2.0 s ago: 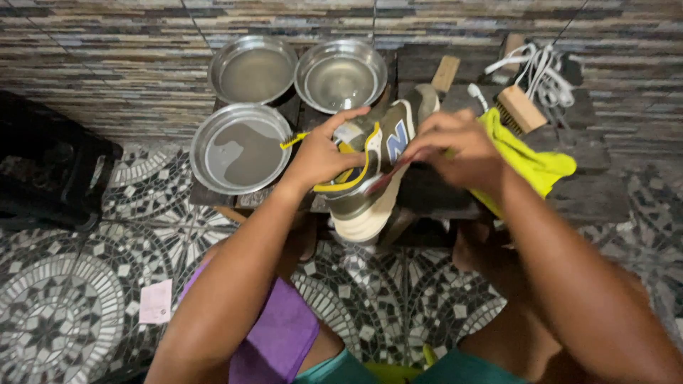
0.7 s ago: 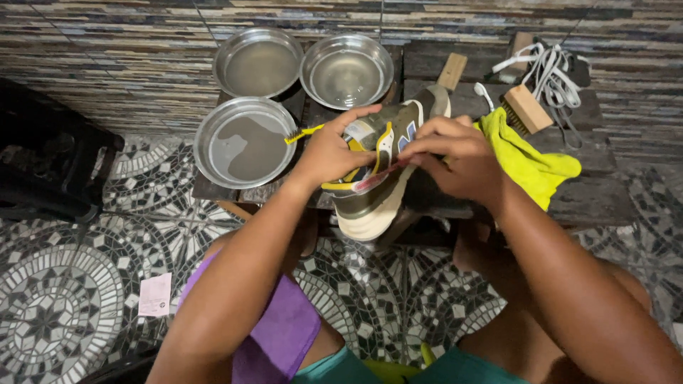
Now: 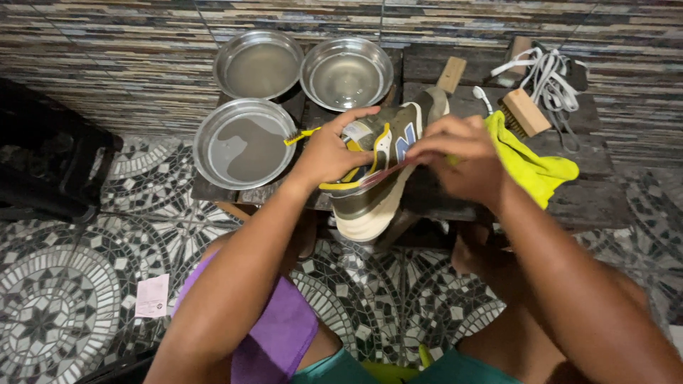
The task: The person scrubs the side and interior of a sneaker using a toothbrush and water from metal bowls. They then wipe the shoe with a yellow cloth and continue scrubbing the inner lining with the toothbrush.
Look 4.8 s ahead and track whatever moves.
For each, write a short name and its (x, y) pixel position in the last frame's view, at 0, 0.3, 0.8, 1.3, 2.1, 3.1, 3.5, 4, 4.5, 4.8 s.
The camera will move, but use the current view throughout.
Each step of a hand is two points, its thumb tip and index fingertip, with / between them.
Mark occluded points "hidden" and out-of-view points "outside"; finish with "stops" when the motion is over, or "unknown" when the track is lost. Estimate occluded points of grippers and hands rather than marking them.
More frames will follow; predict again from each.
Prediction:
red toothbrush: (395, 169) (394, 173) (409, 161) (391, 172) (395, 174) (391, 175) (413, 148) (437, 105) (385, 77) (371, 80)
left hand: (377, 159)/(374, 113) (376, 159)/(370, 114) (374, 157)/(369, 113) (377, 157)/(370, 113) (383, 155)/(381, 106) (379, 161)/(378, 115) (375, 167)/(378, 120) (381, 156)/(405, 125) (363, 126)/(354, 102) (351, 124)/(347, 106)
right hand: (414, 156)/(408, 153) (413, 158)/(407, 156) (425, 147)/(421, 148) (406, 164)/(401, 159) (419, 165)/(410, 163) (410, 164)/(405, 163) (437, 140)/(431, 140) (466, 112)/(457, 102) (401, 78)/(400, 77) (388, 78)/(386, 80)

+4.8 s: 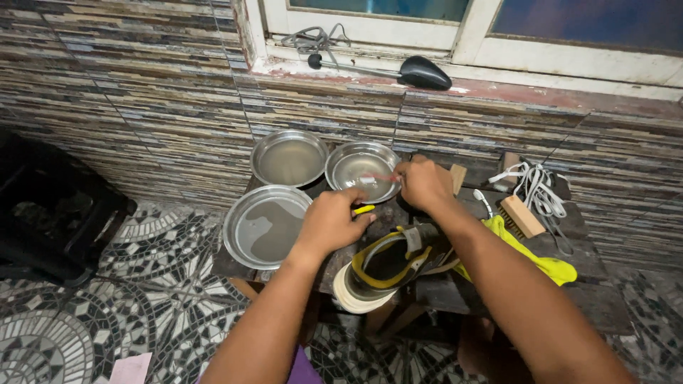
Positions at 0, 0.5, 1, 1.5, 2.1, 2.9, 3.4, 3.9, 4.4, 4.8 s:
red toothbrush: (384, 178) (386, 174) (397, 148) (407, 170) (401, 180) (447, 185) (450, 249) (427, 267) (432, 265) (427, 270)
left hand: (369, 217)/(365, 201) (371, 216)/(359, 199) (369, 212)/(355, 196) (370, 208)/(362, 200) (413, 248)/(405, 247) (388, 270)/(413, 247) (397, 275)/(416, 250) (401, 279)/(414, 262) stops
right hand: (400, 178)/(397, 179) (401, 177)/(399, 178) (407, 170)/(413, 175) (411, 185)/(420, 197) (403, 184)/(419, 198) (470, 199)/(462, 195) (457, 248)/(460, 240) (435, 263)/(440, 255) (440, 263)/(445, 260) (435, 267)/(438, 259)

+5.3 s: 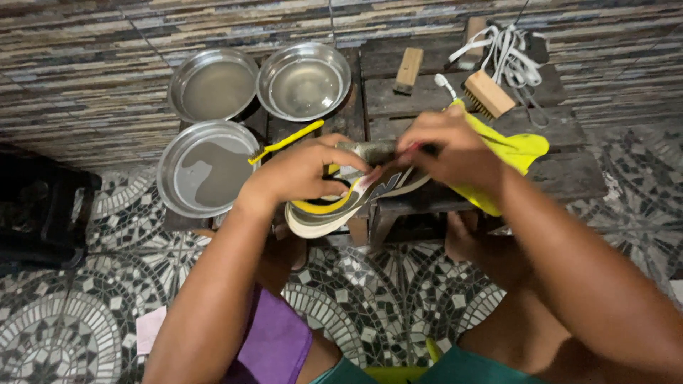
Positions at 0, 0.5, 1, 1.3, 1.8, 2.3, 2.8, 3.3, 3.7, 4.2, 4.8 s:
red toothbrush: (391, 165) (393, 164) (400, 156) (404, 152) (382, 167) (398, 158) (377, 175) (371, 178) (384, 166) (367, 182) (369, 189)
right hand: (398, 156)/(400, 156) (394, 162)/(394, 155) (409, 147)/(411, 138) (409, 147)/(412, 138) (385, 163)/(388, 158) (408, 154)/(409, 145) (384, 168)/(388, 161) (383, 164)/(388, 160) (393, 156)/(399, 153) (374, 172)/(381, 168) (377, 175)/(384, 172)

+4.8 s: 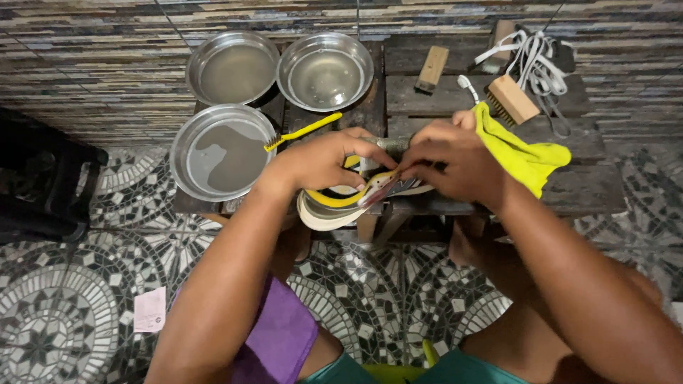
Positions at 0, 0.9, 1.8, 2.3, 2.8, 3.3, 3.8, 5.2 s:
red toothbrush: (388, 186) (393, 178) (402, 173) (403, 179) (401, 175) (420, 158) (419, 159) (388, 175)
left hand: (369, 190)/(396, 166) (368, 187)/(391, 169) (375, 185)/(385, 181) (376, 184)/(387, 180) (373, 180)/(393, 171) (372, 180)/(392, 170) stops
right hand: (397, 172)/(405, 170) (402, 173)/(409, 165) (416, 162)/(421, 159) (415, 168)/(418, 166) (410, 163)/(415, 160) (436, 143)/(438, 138) (432, 150)/(435, 150) (409, 155)/(409, 157)

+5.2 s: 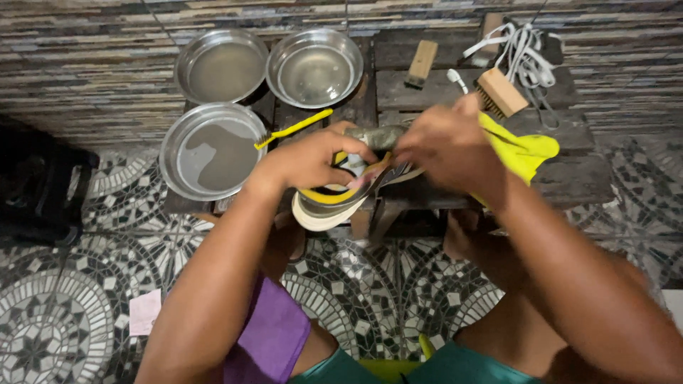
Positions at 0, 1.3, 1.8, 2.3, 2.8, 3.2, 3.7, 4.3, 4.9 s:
red toothbrush: (378, 170) (375, 186) (395, 150) (383, 158) (359, 167) (371, 144) (362, 137) (357, 140) (354, 141)
left hand: (359, 185)/(377, 164) (357, 187)/(365, 163) (349, 175)/(359, 151) (339, 160)/(351, 147) (333, 174)/(353, 145) (327, 175)/(349, 147) (327, 173)/(353, 147) (324, 176)/(348, 155) (331, 181)/(356, 148)
right hand: (398, 150)/(399, 152) (383, 173)/(391, 165) (408, 138)/(410, 134) (395, 146)/(403, 145) (370, 153)/(375, 153) (380, 127)/(385, 119) (372, 123)/(368, 120) (366, 129)/(365, 120) (364, 125)/(366, 127)

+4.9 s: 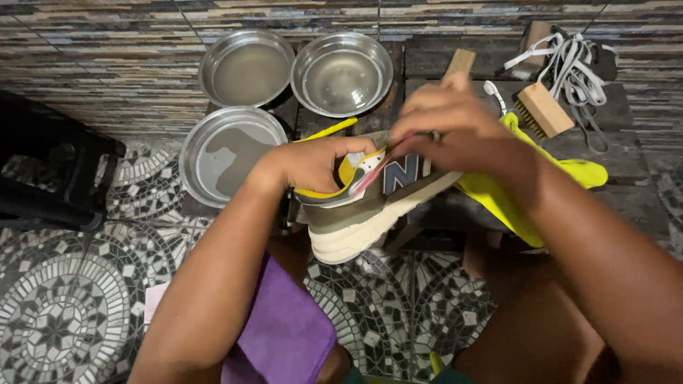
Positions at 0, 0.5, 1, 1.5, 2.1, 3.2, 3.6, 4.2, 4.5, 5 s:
olive sneaker with yellow collar: (382, 193) (379, 192) (370, 183) (367, 182) (368, 182) (369, 180) (377, 192) (363, 193) stops
red toothbrush: (380, 167) (388, 84) (376, 82) (368, 53) (369, 42) (364, 7) (385, 107) (373, 180) (349, 191) (340, 195)
left hand: (351, 202)/(380, 168) (347, 187)/(372, 161) (345, 168)/(366, 151) (338, 164)/(371, 147) (336, 164)/(369, 150) (341, 166)/(375, 143) (336, 188)/(374, 151) (344, 197)/(375, 161) (340, 191)/(375, 160) (338, 194)/(374, 161)
right hand: (392, 152)/(393, 153) (410, 86)/(412, 78) (386, 68)/(390, 69) (392, 43)/(394, 45) (397, 65)/(396, 58) (385, 45)/(386, 63) (423, 121)/(405, 106) (412, 162)/(392, 168) (373, 180)/(371, 180) (361, 184)/(359, 182)

